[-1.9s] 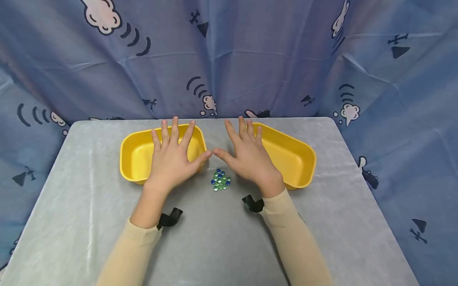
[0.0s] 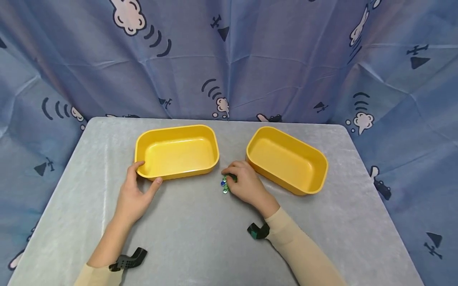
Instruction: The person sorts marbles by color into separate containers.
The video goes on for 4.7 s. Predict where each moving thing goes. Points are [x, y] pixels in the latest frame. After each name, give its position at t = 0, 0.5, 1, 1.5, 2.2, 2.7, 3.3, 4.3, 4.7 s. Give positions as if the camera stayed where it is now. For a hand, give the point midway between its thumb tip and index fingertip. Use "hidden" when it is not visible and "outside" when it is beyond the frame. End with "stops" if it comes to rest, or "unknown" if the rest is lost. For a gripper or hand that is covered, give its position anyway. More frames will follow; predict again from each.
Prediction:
green glass marble: hidden hidden hidden [226, 169] [218, 158] [201, 152] hidden hidden [174, 173]
right hand: [232, 175] [232, 176] [231, 174] [232, 169] [223, 159] [208, 153] [207, 154] [211, 154] [215, 154]

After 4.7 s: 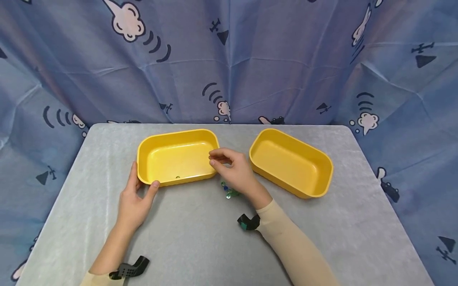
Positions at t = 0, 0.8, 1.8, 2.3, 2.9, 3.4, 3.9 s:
green glass marble: hidden hidden hidden hidden [222, 184] [223, 175] [223, 166]
right hand: [217, 158] [229, 175] [228, 182] [228, 184] [229, 181] [230, 174] [230, 167]

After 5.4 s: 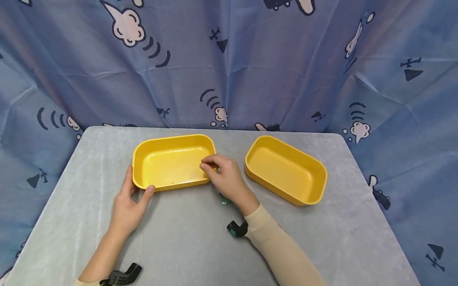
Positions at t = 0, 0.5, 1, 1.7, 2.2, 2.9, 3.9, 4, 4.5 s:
green glass marble: [201, 166] [207, 173] stops
right hand: [209, 163] [209, 164] [211, 164] [218, 174] [231, 186] [237, 193] [236, 193] stops

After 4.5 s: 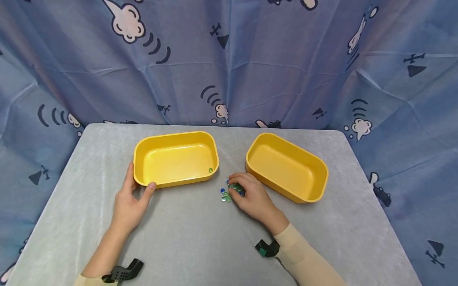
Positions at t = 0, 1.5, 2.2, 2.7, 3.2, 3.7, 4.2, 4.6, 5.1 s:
green glass marble: [230, 187] [216, 170] [204, 160] hidden hidden hidden [206, 173] stops
right hand: [236, 187] [223, 170] [210, 160] [212, 159] [212, 160] [213, 160] [218, 160] [229, 164] [239, 172]

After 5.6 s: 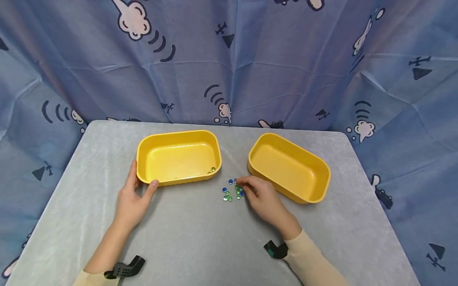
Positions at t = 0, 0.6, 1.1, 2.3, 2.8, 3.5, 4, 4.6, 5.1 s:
green glass marble: hidden [241, 189] [241, 188] [242, 180] [232, 169] [206, 160] [204, 159] [165, 149] [165, 149]
right hand: [247, 185] [249, 189] [248, 187] [246, 180] [236, 170] [212, 160] [210, 160] [211, 159] [215, 160]

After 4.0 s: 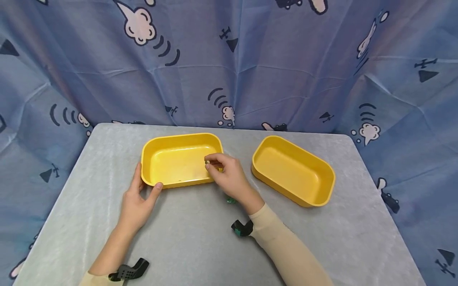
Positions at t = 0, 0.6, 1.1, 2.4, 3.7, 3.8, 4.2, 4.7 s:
green glass marble: [208, 162] [170, 152] stops
right hand: [213, 162] [215, 161] [219, 163] [248, 185] [246, 188] stops

